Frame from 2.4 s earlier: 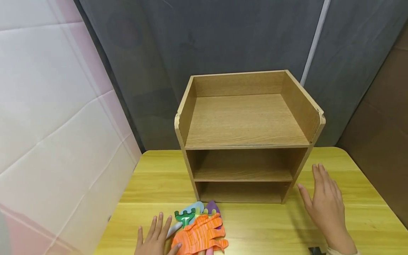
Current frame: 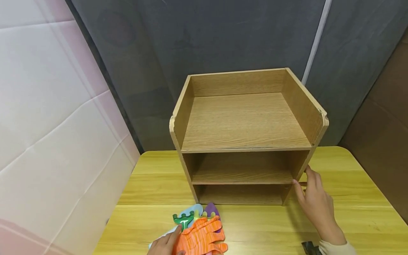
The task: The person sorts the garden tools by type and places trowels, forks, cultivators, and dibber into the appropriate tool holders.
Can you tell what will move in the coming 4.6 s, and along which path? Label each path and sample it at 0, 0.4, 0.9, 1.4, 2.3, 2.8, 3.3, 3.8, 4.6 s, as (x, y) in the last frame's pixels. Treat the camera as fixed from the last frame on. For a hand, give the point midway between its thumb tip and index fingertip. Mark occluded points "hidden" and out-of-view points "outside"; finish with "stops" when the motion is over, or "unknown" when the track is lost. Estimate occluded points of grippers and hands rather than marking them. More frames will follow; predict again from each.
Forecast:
orange striped glove: (199, 238) (199, 238) (199, 238) (200, 238) (201, 237) (200, 236) (200, 234) (199, 231) (199, 224)

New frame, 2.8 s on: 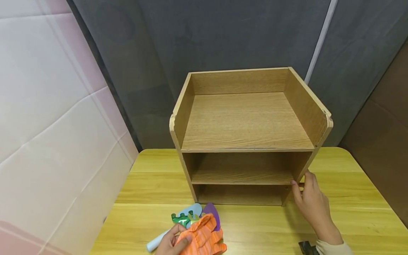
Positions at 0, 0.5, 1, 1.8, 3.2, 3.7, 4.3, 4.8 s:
orange striped glove: (199, 236) (199, 235) (198, 232) (199, 225) (200, 195) (202, 185) (200, 173) (197, 155)

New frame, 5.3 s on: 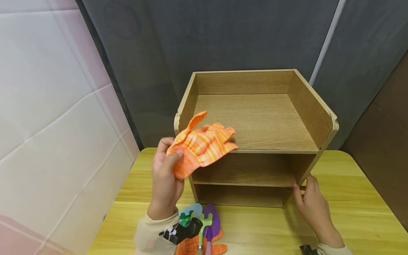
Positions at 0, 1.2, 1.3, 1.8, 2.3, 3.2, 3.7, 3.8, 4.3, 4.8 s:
orange striped glove: (201, 146) (207, 147) (208, 147) (207, 146) (211, 146) (215, 139) (214, 137) (213, 136) (212, 132) (212, 129)
left hand: (171, 147) (177, 146) (177, 146) (178, 148) (182, 150) (194, 149) (197, 148) (197, 148) (200, 145) (195, 142)

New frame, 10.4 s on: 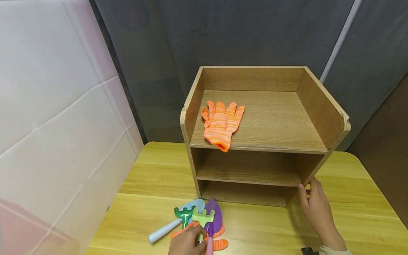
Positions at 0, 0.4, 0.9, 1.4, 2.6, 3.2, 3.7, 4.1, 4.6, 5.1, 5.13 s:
light green hand rake with wooden handle: (202, 231) (201, 229) (198, 227) (200, 224) (210, 206) (213, 185) (216, 176) (218, 172) (221, 170) (223, 168) (223, 168)
left hand: (198, 238) (197, 236) (194, 229) (196, 227) (207, 204) (210, 183) (211, 174) (214, 169) (216, 166) stops

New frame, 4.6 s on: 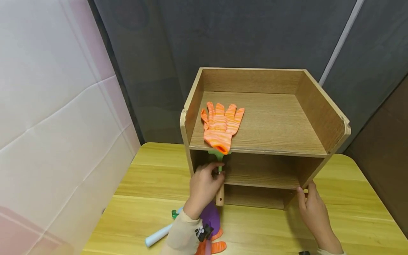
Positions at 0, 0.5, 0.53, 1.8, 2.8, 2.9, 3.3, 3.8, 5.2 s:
left hand: (215, 168) (217, 166) (216, 166) (214, 163) (214, 162) (213, 163) (213, 168) (208, 177) (202, 232)

